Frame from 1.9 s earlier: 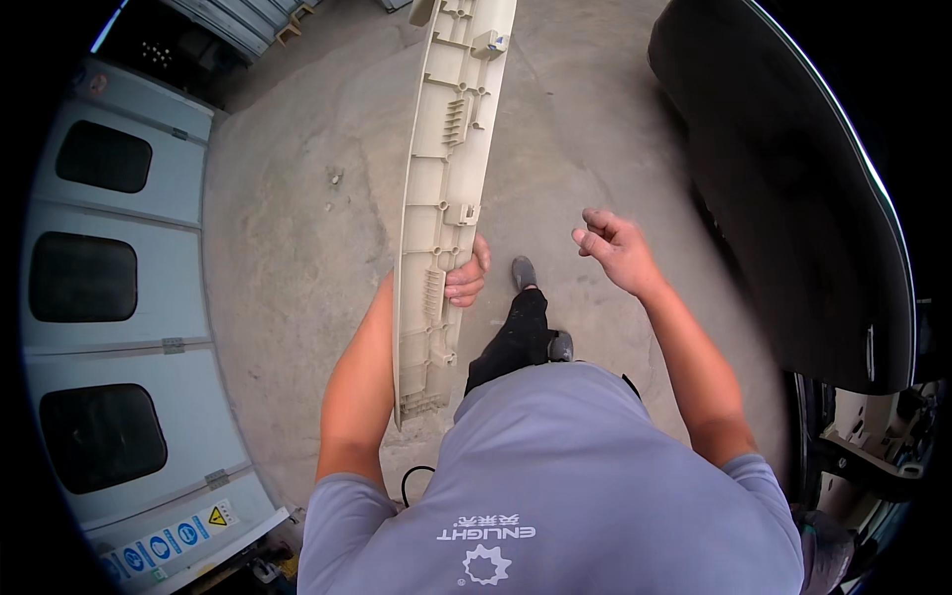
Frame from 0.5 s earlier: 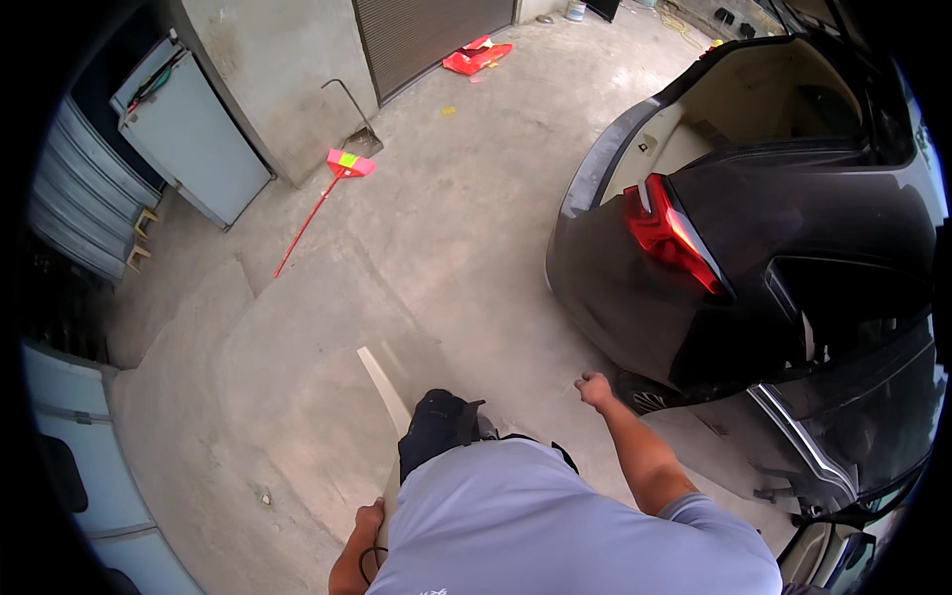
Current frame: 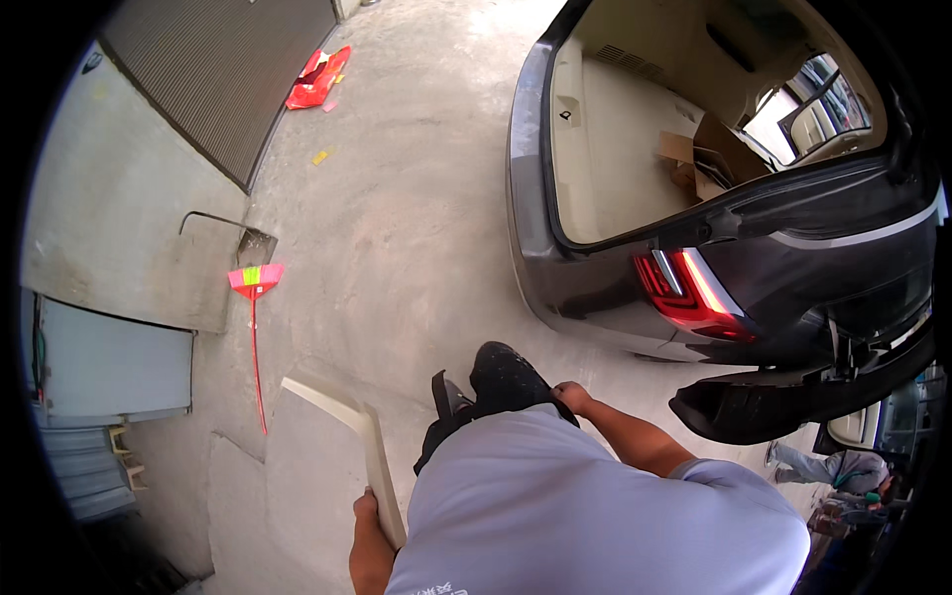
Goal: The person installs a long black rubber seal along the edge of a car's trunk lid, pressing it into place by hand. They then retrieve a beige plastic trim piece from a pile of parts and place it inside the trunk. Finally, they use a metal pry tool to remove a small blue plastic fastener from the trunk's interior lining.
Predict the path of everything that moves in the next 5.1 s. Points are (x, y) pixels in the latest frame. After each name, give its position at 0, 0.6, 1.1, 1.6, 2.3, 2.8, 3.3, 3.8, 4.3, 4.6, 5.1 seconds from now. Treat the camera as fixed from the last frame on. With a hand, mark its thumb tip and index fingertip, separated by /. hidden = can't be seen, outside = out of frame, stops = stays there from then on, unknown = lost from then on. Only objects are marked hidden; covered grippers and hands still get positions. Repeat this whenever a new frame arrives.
beige plastic trim piece: (373, 449) (306, 243) (352, 129) (401, 39) (446, 9) outside outside outside (678, 13) (712, 31) (768, 85)
left hand: (369, 482)/(372, 496) (283, 287)/(293, 302) (311, 174)/(309, 191) (360, 63)/(349, 73) (404, 28)/(394, 35) outside outside outside (654, 11)/(649, 8) (686, 23)/(681, 19) (746, 74)/(744, 72)
right hand: (552, 390)/(555, 391) (504, 262)/(509, 269) (484, 190)/(484, 202) (480, 126)/(481, 134) (534, 49)/(536, 55) (535, 40)/(534, 45) (589, 29)/(590, 35) (619, 42)/(617, 47) (647, 52)/(644, 54) (692, 73)/(689, 76) (699, 74)/(695, 76)

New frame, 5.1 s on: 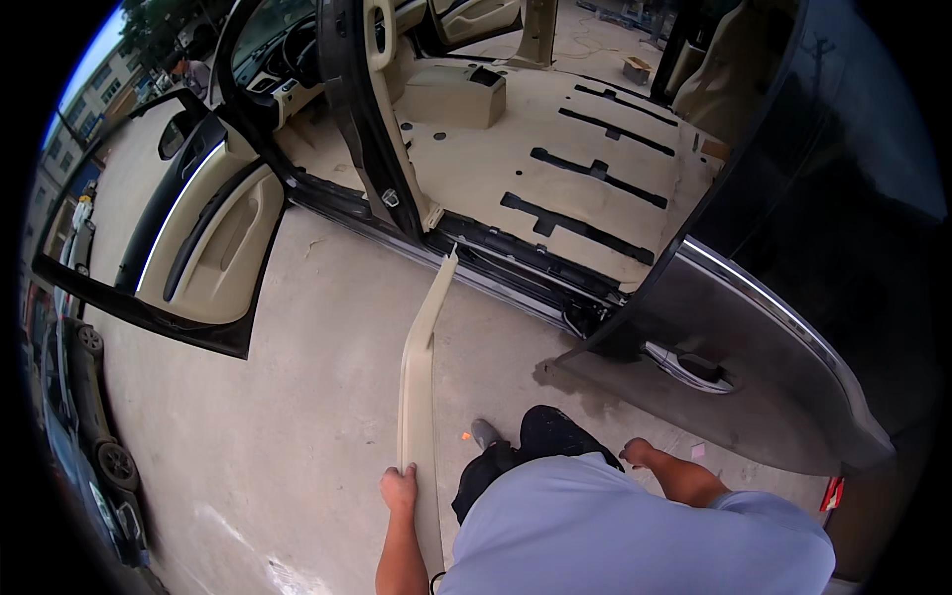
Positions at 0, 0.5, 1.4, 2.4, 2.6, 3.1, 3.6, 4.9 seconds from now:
beige plastic trim piece: (416, 387) (436, 226) (462, 165) (474, 159) stops
metal pry tool: hidden (698, 139) (698, 139) (698, 139) (698, 139) (698, 139) (694, 140) (564, 186)
left hand: (415, 467)/(402, 478) (401, 279)/(391, 285) (445, 195)/(436, 196) (561, 193)/(547, 184) (562, 191)/(545, 184) (666, 166)/(668, 153) (690, 153)/(685, 152) (551, 199)/(548, 200)
right hand: (619, 456)/(623, 452) (553, 425)/(558, 429) (569, 284)/(575, 290) (691, 214)/(699, 221) (688, 214)/(697, 220) (685, 213)/(694, 221) (683, 215)/(691, 221) (693, 217)/(702, 223)

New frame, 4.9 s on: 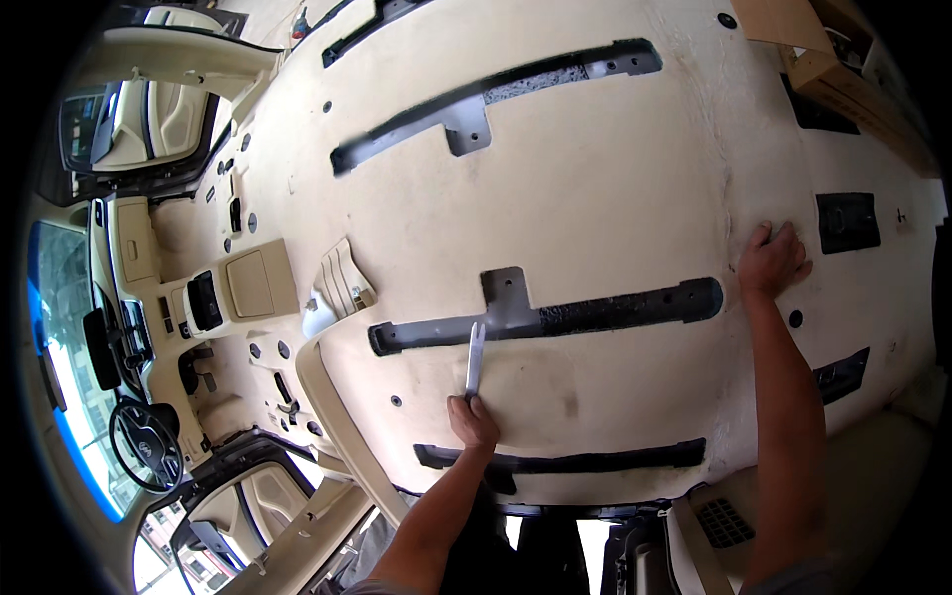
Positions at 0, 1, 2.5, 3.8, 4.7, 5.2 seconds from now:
metal pry tool: (474, 366) (501, 493) (564, 585) outside outside outside
left hand: (475, 399)/(471, 406) (485, 507)/(478, 505) outside outside (533, 591)/(526, 586) outside
right hand: (767, 226)/(787, 225) (502, 489)/(501, 489) (552, 583)/(557, 579) outside outside outside

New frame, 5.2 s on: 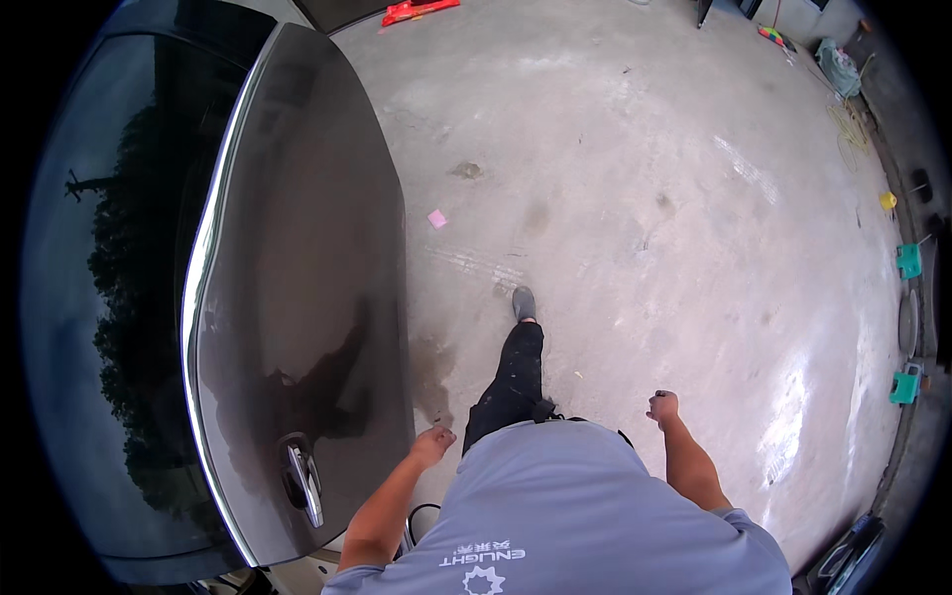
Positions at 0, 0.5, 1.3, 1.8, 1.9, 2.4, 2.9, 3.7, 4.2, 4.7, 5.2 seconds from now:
metal pry tool: (659, 399) (659, 291) (609, 84) (518, 20) (510, 17) (464, 1) outside (274, 40) (214, 82) (188, 126) (167, 175)
left hand: (458, 441)/(453, 440) (449, 294)/(442, 299) (467, 78)/(462, 86) (419, 44)/(416, 54) (414, 42)/(412, 52) (363, 48)/(366, 55) (349, 70)/(355, 72) (259, 86)/(264, 88) (230, 124)/(235, 122) (201, 156)/(206, 157) (187, 178)/(192, 177)
right hand: (648, 401)/(648, 397) (645, 295)/(648, 295) (604, 88)/(603, 88) (514, 27)/(514, 26) (509, 25)/(509, 23) (456, 6)/(458, 8) (364, 3)/(363, 3) (275, 44)/(274, 44) (215, 80)/(214, 80) (189, 124)/(188, 126) (169, 172)/(169, 173)

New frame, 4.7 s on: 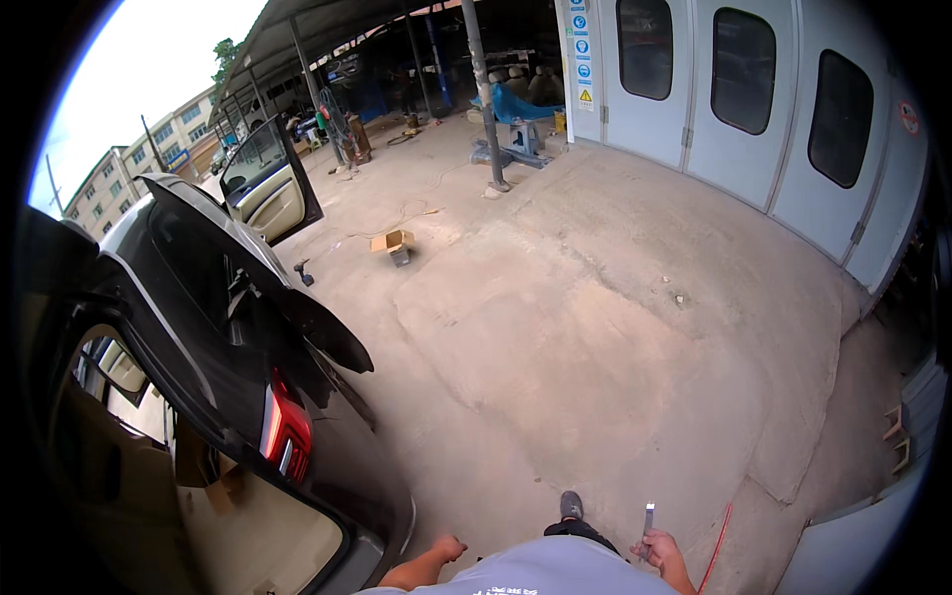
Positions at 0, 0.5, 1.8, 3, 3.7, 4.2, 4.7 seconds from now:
metal pry tool: (647, 530) (630, 394) (439, 235) (314, 210) (275, 216) (259, 236) (257, 258)
left hand: (469, 547)/(462, 550) (472, 491)/(467, 502) (372, 329)/(373, 339) (301, 275)/(303, 279) (264, 264)/(265, 268) (265, 258)/(265, 261) (253, 272)/(250, 273)
right hand: (645, 537)/(644, 532) (625, 407)/(631, 403) (441, 241)/(442, 240) (315, 212)/(317, 213) (277, 215)/(277, 217) (261, 231)/(262, 235) (259, 254)/(259, 257)

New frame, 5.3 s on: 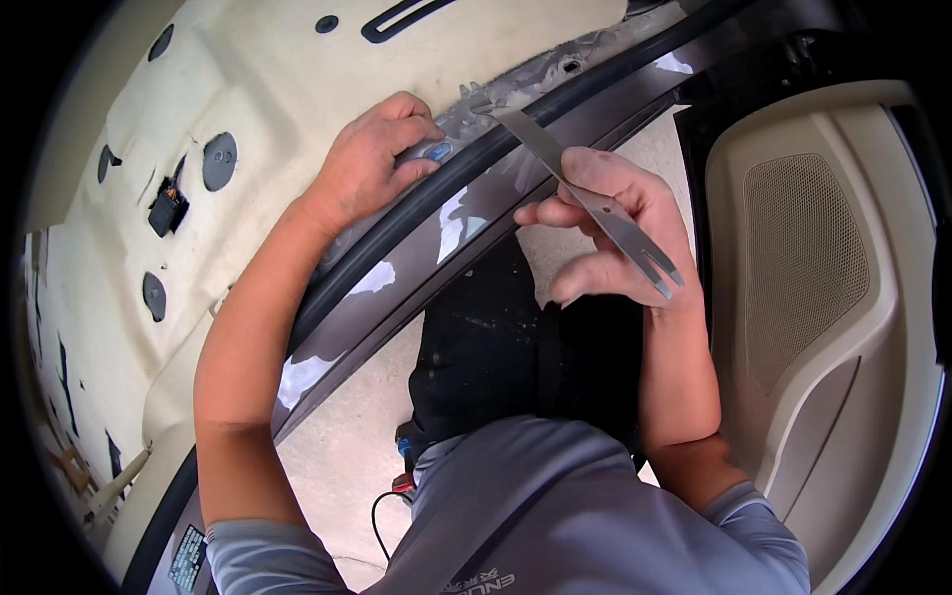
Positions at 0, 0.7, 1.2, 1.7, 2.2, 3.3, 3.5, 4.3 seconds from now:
metal pry tool: (577, 184) (546, 58) (548, 98) (529, 98) (539, 89) outside (491, 67) (550, 62)
left hand: (425, 170)/(436, 136) (436, 159)/(431, 133) (439, 168)/(437, 146) (440, 168)/(438, 147) (432, 168)/(433, 140) (427, 162)/(426, 126) (429, 114)/(409, 50) (435, 148)/(439, 118)
right hand: (556, 298)/(539, 175) outside/(568, 5) (626, 30)/(593, 42) (618, 24)/(581, 38) (607, 30)/(582, 47) outside/(457, 13) (490, 110)/(519, 100) (660, 2)/(656, 21)

